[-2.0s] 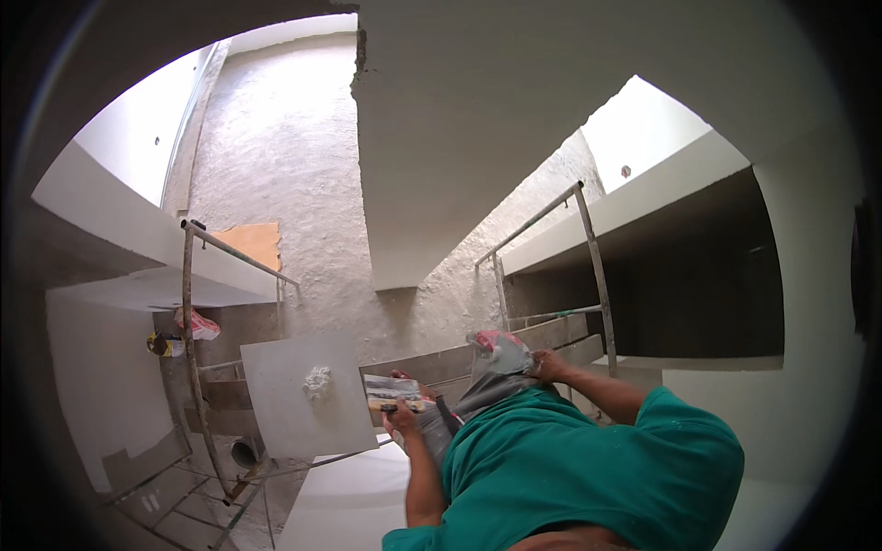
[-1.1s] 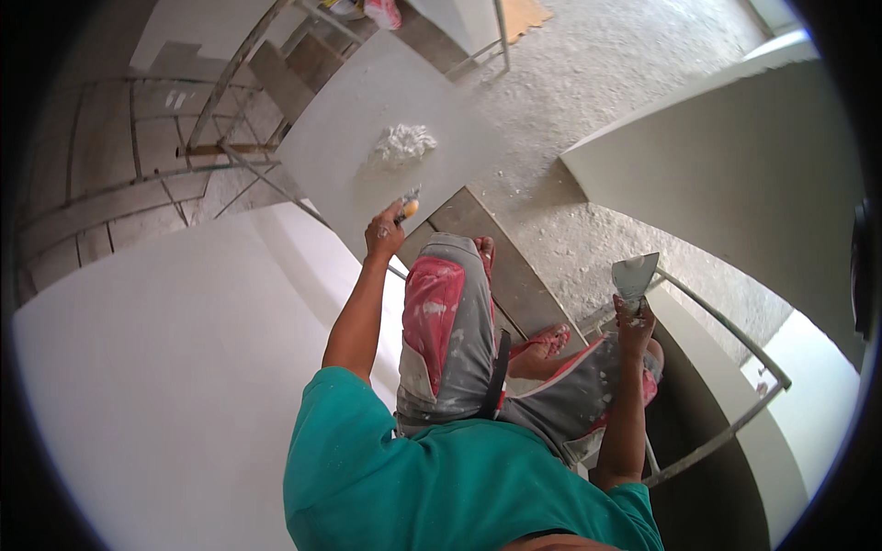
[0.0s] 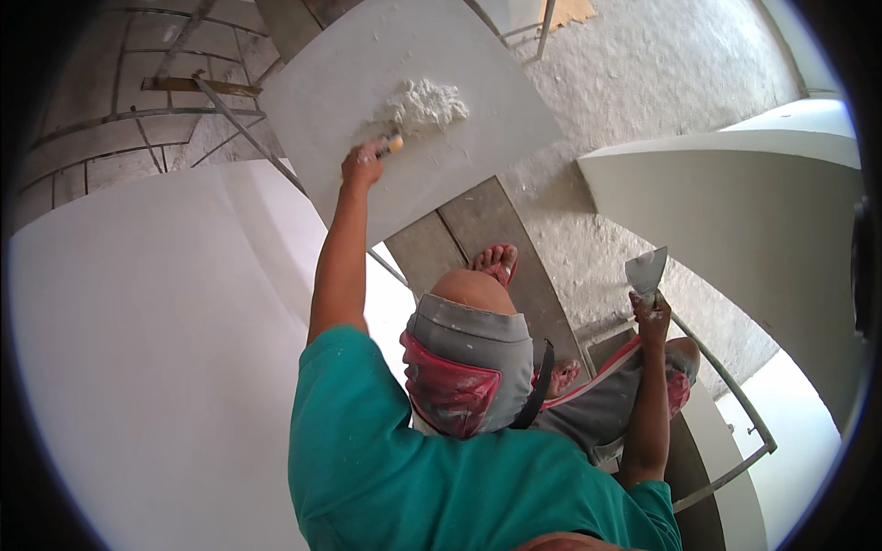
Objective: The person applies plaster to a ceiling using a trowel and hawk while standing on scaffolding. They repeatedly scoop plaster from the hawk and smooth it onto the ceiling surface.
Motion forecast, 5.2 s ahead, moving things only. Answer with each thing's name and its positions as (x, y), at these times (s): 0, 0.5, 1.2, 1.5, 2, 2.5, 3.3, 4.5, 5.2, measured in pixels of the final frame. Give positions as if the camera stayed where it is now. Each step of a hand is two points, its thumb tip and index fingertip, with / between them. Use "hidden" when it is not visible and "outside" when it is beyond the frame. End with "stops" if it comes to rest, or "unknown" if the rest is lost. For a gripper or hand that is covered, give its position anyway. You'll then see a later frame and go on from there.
wide taping knife with yellow and black handle: (390, 141) (418, 184) (372, 131) (363, 137) (368, 165) (379, 149) (637, 170) (773, 395) (760, 401)
small metal putty knife: (646, 275) (646, 271) (645, 281) (641, 276) (637, 273) (638, 279) (673, 213) (739, 376) (765, 387)
left hand: (371, 157)/(380, 140) (413, 194)/(417, 175) (358, 150)/(363, 139) (362, 163)/(366, 147) (372, 185)/(374, 172) (367, 167)/(368, 154) (615, 227)/(628, 184) (750, 423)/(773, 370) (735, 407)/(770, 404)
right hand: (638, 297)/(639, 297) (635, 293)/(637, 293) (636, 301)/(638, 301) (633, 298)/(635, 297) (630, 295)/(632, 296) (632, 301)/(634, 302) (672, 270)/(680, 249) (740, 375)/(775, 372) (740, 420)/(759, 399)

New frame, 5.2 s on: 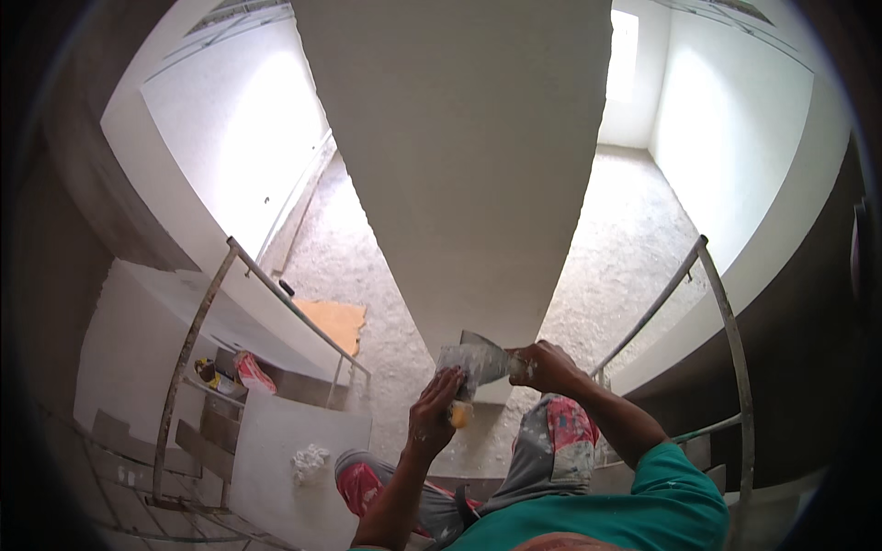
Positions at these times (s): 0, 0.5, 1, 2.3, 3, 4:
wide taping knife with yellow and black handle: (456, 382) (416, 384) (386, 384) (404, 375) outside hidden
small metal putty knife: (489, 360) (493, 352) (502, 368) (517, 348) (546, 414) (531, 416)
left hand: (457, 401)/(457, 374) (407, 401)/(416, 381) (372, 396)/(381, 380) (384, 394)/(384, 370) unknown
right hand: (513, 380)/(508, 360) (517, 374)/(512, 349) (531, 381)/(520, 357) (544, 361)/(533, 331) (563, 437)/(568, 413) (546, 442)/(558, 418)

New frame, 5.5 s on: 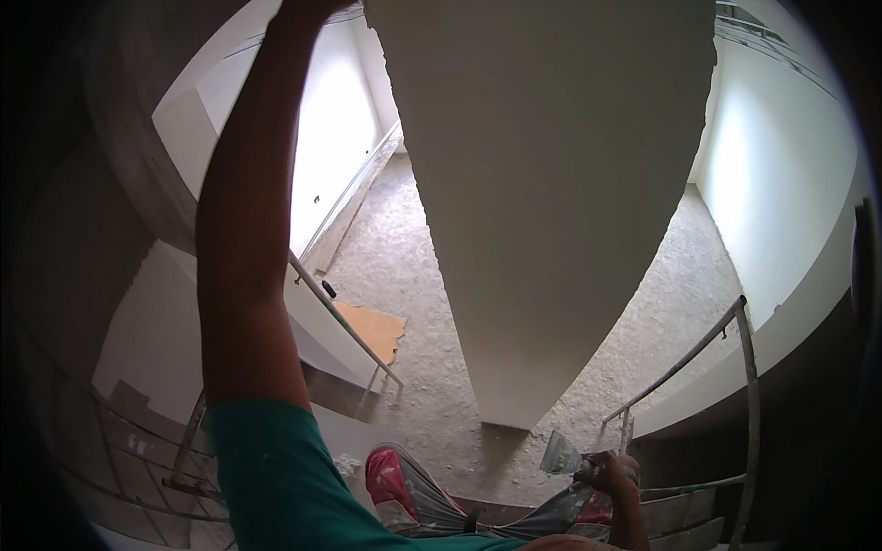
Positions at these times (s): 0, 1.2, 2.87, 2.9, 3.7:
wide taping knife with yellow and black handle: hidden hidden (465, 167) (463, 185) hidden
left hand: outside outside (451, 185)/(476, 142) (449, 203)/(474, 163) outside

